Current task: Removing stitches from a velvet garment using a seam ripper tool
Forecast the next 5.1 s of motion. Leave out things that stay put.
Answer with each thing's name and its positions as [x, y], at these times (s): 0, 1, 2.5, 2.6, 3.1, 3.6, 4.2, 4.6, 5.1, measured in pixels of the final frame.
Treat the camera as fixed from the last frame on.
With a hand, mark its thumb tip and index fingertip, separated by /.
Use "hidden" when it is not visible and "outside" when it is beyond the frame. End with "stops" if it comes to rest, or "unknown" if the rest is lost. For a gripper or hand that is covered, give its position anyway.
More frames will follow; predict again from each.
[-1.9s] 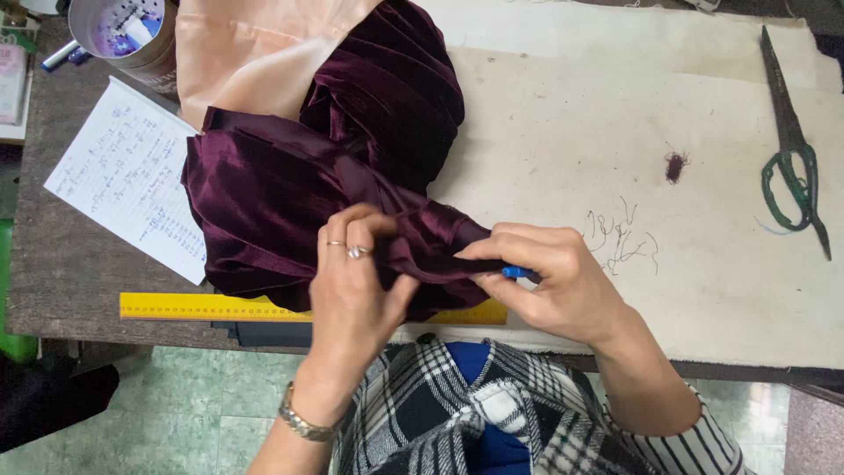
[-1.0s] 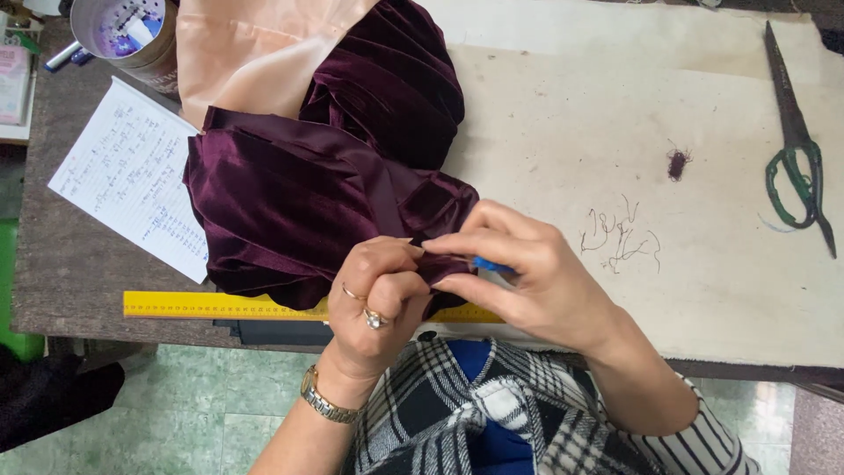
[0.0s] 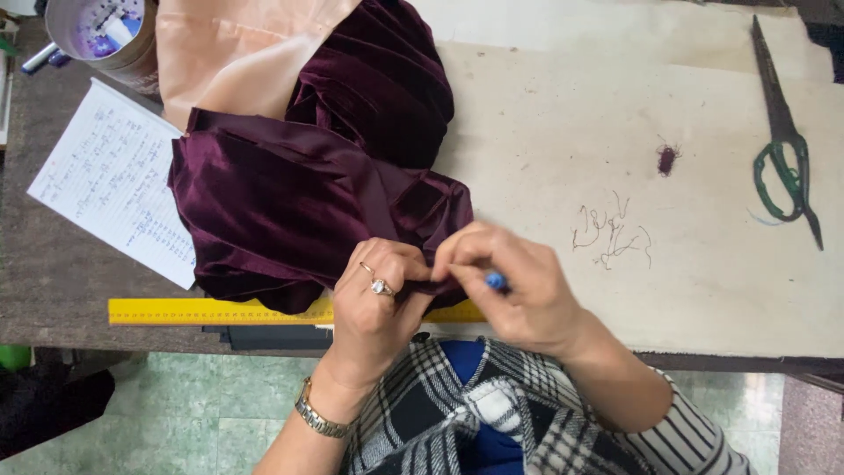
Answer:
burgundy velvet garment with peach lining: [316, 165] [327, 161] [313, 151] [309, 154] [270, 128] [269, 136] [360, 176] [386, 193] [395, 202]
blue seam ripper: [494, 280] [586, 297] [542, 262] [485, 269] [404, 256] [599, 202] [606, 286] [629, 300] [631, 306]
left hand: [435, 256]/[428, 277] [417, 249]/[401, 264] [395, 259]/[394, 244] [379, 267]/[387, 234] [357, 242]/[351, 229] [357, 225]/[292, 272] [487, 259]/[502, 328] [506, 277]/[525, 343] [512, 282]/[539, 344]
right hand: [441, 268]/[442, 272] [588, 291]/[587, 271] [501, 248]/[506, 225] [436, 264]/[448, 220] [389, 245]/[368, 195] [576, 218]/[554, 230] [560, 282]/[527, 249] [577, 302]/[542, 278] [586, 301]/[555, 288]

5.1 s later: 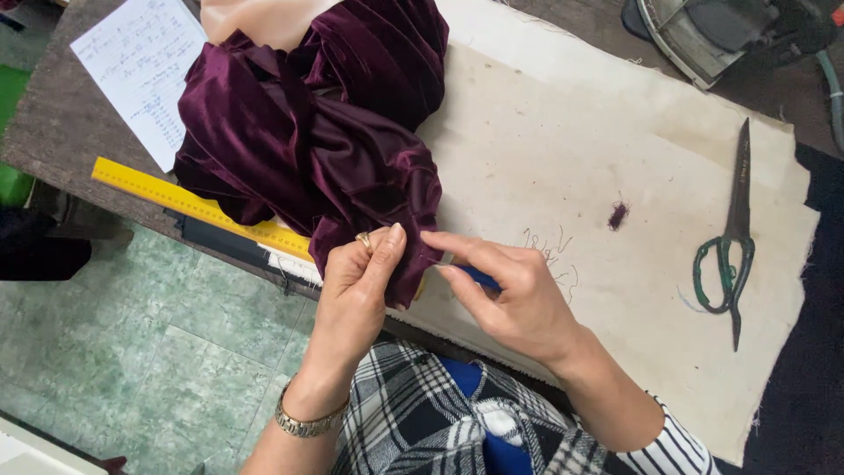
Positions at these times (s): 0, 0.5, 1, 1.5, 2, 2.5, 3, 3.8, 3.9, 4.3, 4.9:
burgundy velvet garment with peach lining: [319, 119] [306, 112] [283, 91] [282, 91] [288, 88] [300, 91] [316, 92] [322, 92] [321, 92] [315, 89] [304, 81]
blue seam ripper: [477, 274] [478, 251] [444, 227] [413, 226] [428, 215] [436, 223] [614, 241] [610, 262] [564, 234] [442, 202] [441, 215]
left hand: [401, 230]/[404, 291] [387, 224]/[388, 282] [379, 194]/[359, 260] [368, 189]/[346, 241] [377, 182]/[349, 230] [392, 197]/[398, 222] [352, 185]/[352, 208] [378, 196]/[396, 207] [385, 198]/[400, 209] [373, 210]/[375, 200] [371, 193]/[358, 221]
right hand: [445, 259]/[419, 235] [439, 235]/[420, 215] [398, 216]/[393, 212] [386, 216]/[380, 208] [382, 212]/[384, 185] [398, 208]/[396, 209] [595, 225]/[599, 230] [587, 244]/[576, 267] [533, 220]/[526, 226] [419, 202]/[407, 185] [401, 206]/[397, 183]

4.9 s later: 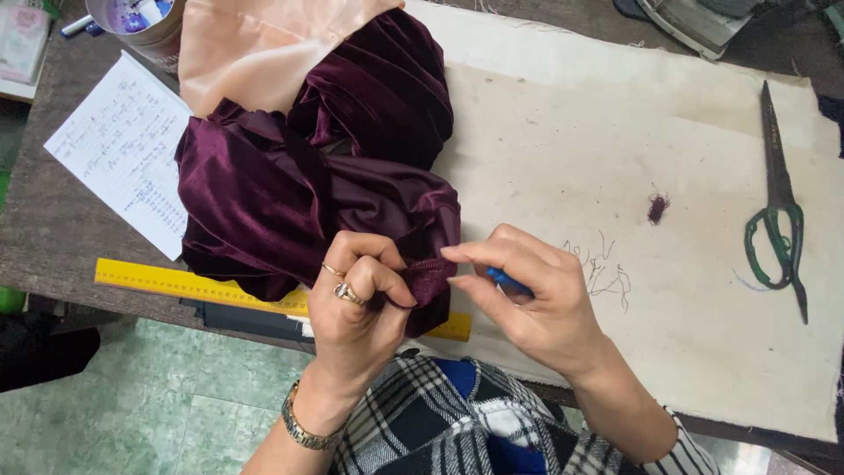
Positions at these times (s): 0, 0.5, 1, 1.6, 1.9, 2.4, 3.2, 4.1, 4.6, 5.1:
burgundy velvet garment with peach lining: [316, 158] [312, 160] [320, 160] [348, 153] [331, 162] [309, 160] stops
blue seam ripper: [502, 278] [533, 276] [644, 246] [644, 303] [668, 278] [499, 314] [525, 306] [498, 290] [522, 295] [496, 275]
left hand: [412, 263]/[406, 300] [396, 274]/[411, 309] [392, 274]/[408, 312] [397, 270]/[408, 315] [411, 281]/[415, 317] [392, 276]/[399, 313] [390, 279]/[407, 312] [419, 276]/[412, 314] [428, 271]/[412, 286] [425, 272]/[398, 278]
right hand: [453, 275]/[444, 252] [481, 269]/[477, 267] [612, 234]/[615, 237] [625, 293]/[627, 269] [644, 262]/[633, 243] [457, 301]/[442, 264] [484, 280]/[467, 258] [447, 300]/[438, 262] [467, 302]/[469, 303] [457, 304]/[439, 230]

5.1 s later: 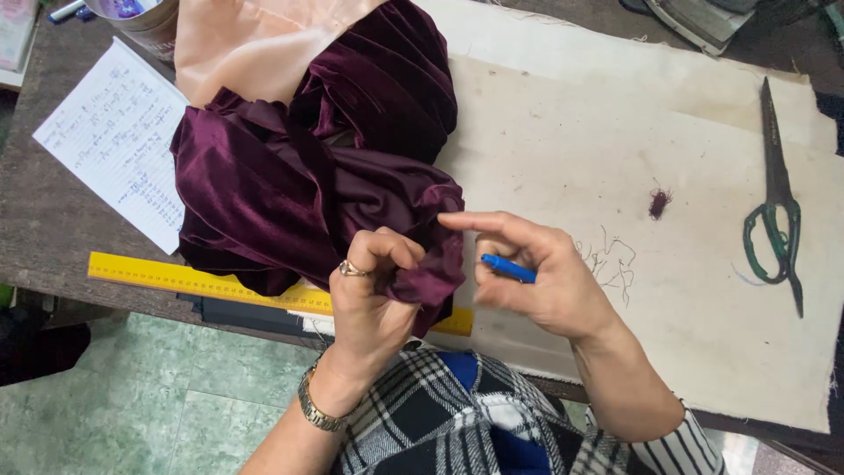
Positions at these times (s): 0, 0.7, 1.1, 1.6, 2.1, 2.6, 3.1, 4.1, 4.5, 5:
burgundy velvet garment with peach lining: [319, 150] [319, 153] [318, 153] [320, 151] [324, 149] [324, 150] [326, 148] [324, 147] [336, 143] [333, 149]
blue seam ripper: [505, 267] [536, 269] [550, 260] [538, 258] [522, 267] [549, 270] [529, 264] [500, 281] [608, 240] [614, 280]
left hand: [431, 263]/[404, 270] [439, 247]/[440, 254] [418, 243]/[426, 278] [436, 261]/[428, 277] [440, 269]/[439, 281] [446, 264]/[438, 267] [464, 263]/[451, 278] [442, 264]/[435, 272] [426, 244]/[409, 259] [397, 274]/[424, 247]
right hand: [466, 295]/[446, 220] [494, 281]/[497, 282] [491, 257]/[496, 227] [495, 257]/[493, 256] [461, 303]/[457, 226] [495, 274]/[496, 271] [500, 269]/[503, 277] [474, 273]/[470, 276] [593, 229]/[597, 229] [595, 272]/[586, 252]

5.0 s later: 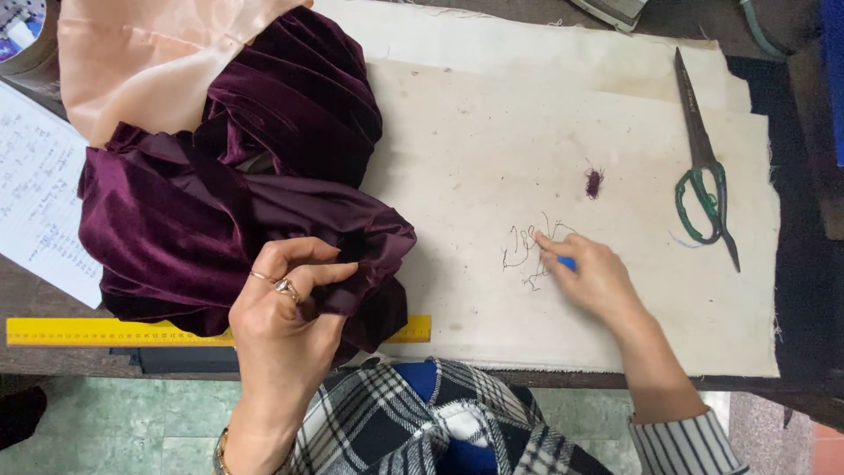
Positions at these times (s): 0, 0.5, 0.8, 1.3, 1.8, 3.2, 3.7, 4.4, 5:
burgundy velvet garment with peach lining: [237, 177] [232, 179] [225, 183] [217, 188] stops
blue seam ripper: [564, 261] [585, 229] [437, 306] [460, 266] [463, 303] [453, 311] [450, 310] [448, 311] [468, 295]
left hand: [332, 296]/[353, 264] [343, 276]/[341, 269] [336, 299]/[349, 269] [372, 298]/[375, 298] [350, 274]/[319, 319] [350, 278]/[319, 325] [351, 277]/[323, 328] [352, 277]/[327, 326] [353, 280]/[312, 325]
right hand: [545, 256]/[535, 237] [553, 215]/[544, 222] [383, 300]/[397, 263] [415, 278]/[413, 293] [411, 296]/[380, 272] [405, 301]/[384, 277] [405, 301]/[384, 277] [403, 302]/[380, 275] [419, 273]/[398, 261]

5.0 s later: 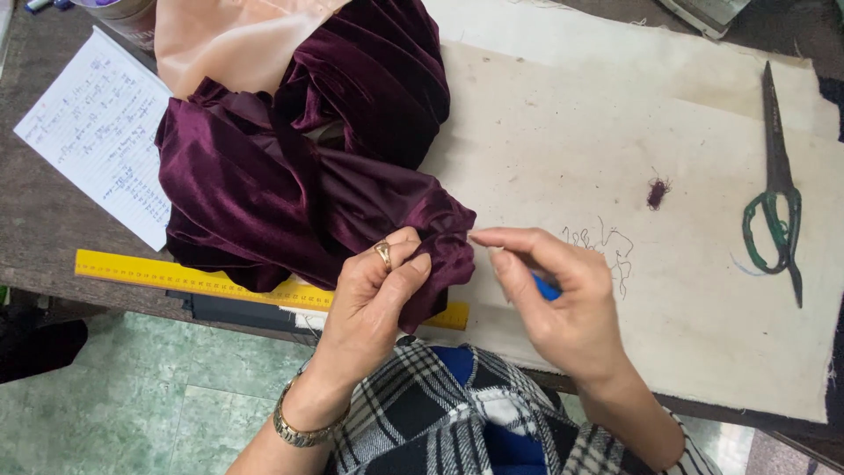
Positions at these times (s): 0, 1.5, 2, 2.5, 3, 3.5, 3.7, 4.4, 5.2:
blue seam ripper: [542, 285] [503, 274] [574, 233] [512, 282] [494, 289] [528, 286] [497, 301] [576, 248] [522, 274]
left hand: [425, 254]/[382, 291] [425, 259]/[402, 301] [423, 258]/[399, 296] [424, 259]/[421, 289] [433, 261]/[418, 296] [428, 263]/[412, 297] [435, 266]/[420, 295] [418, 252]/[424, 274] [436, 258]/[434, 281]
right hand: [494, 256]/[472, 242] [452, 281]/[451, 271] [528, 223]/[541, 224] [469, 284]/[466, 274] [466, 287]/[452, 259] [476, 290]/[481, 280] [471, 297]/[464, 290] [533, 237]/[534, 236] [470, 268]/[470, 277]

